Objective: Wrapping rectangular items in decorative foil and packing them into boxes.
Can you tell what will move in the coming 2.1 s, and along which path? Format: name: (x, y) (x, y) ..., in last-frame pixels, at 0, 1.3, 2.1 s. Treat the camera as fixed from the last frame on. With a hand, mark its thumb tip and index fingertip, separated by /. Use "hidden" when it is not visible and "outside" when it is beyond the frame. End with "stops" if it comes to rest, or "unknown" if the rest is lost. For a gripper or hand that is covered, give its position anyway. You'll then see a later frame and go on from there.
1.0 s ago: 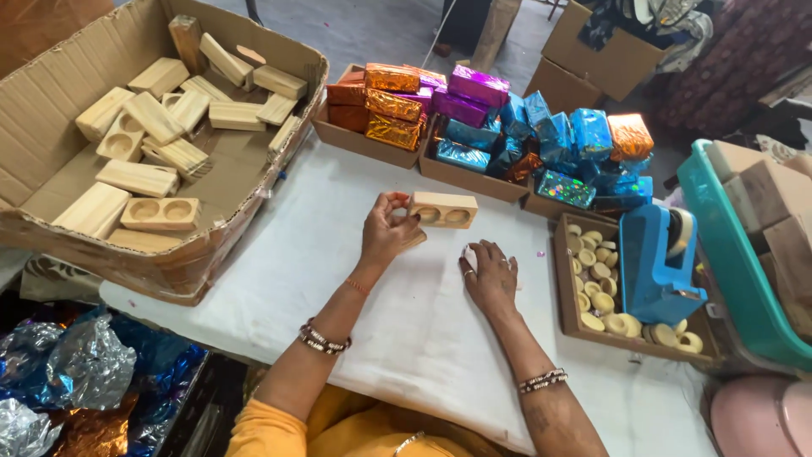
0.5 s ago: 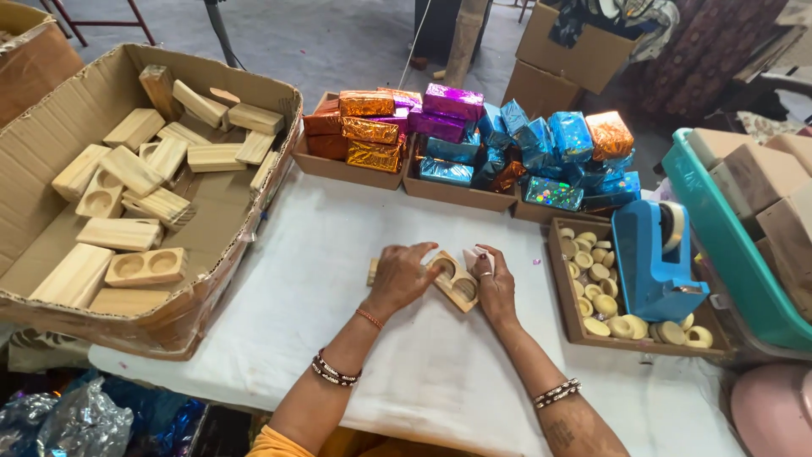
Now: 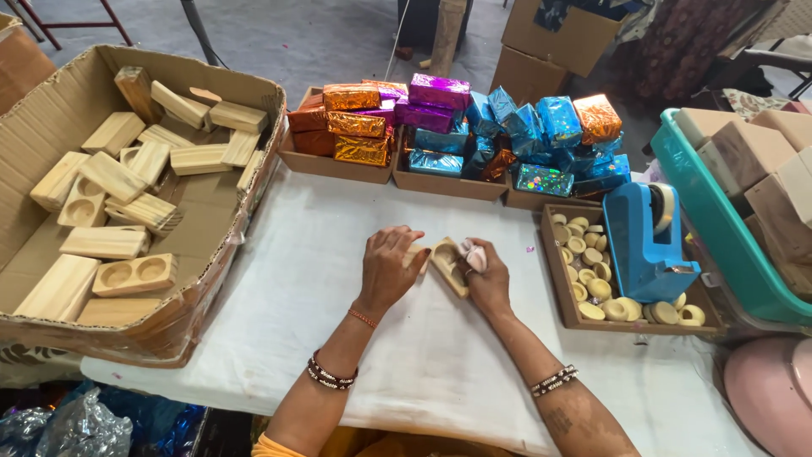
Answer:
wooden two-well box with swivel lid: (447, 264) (433, 250) (438, 235)
small white wiping cloth: (476, 256) (449, 267) (440, 281)
left hand: (425, 250)/(420, 236) (435, 246)/(433, 221) (442, 235)/(445, 228)
right hand: (459, 263)/(466, 242) (454, 279)/(453, 261) (448, 285)/(437, 267)

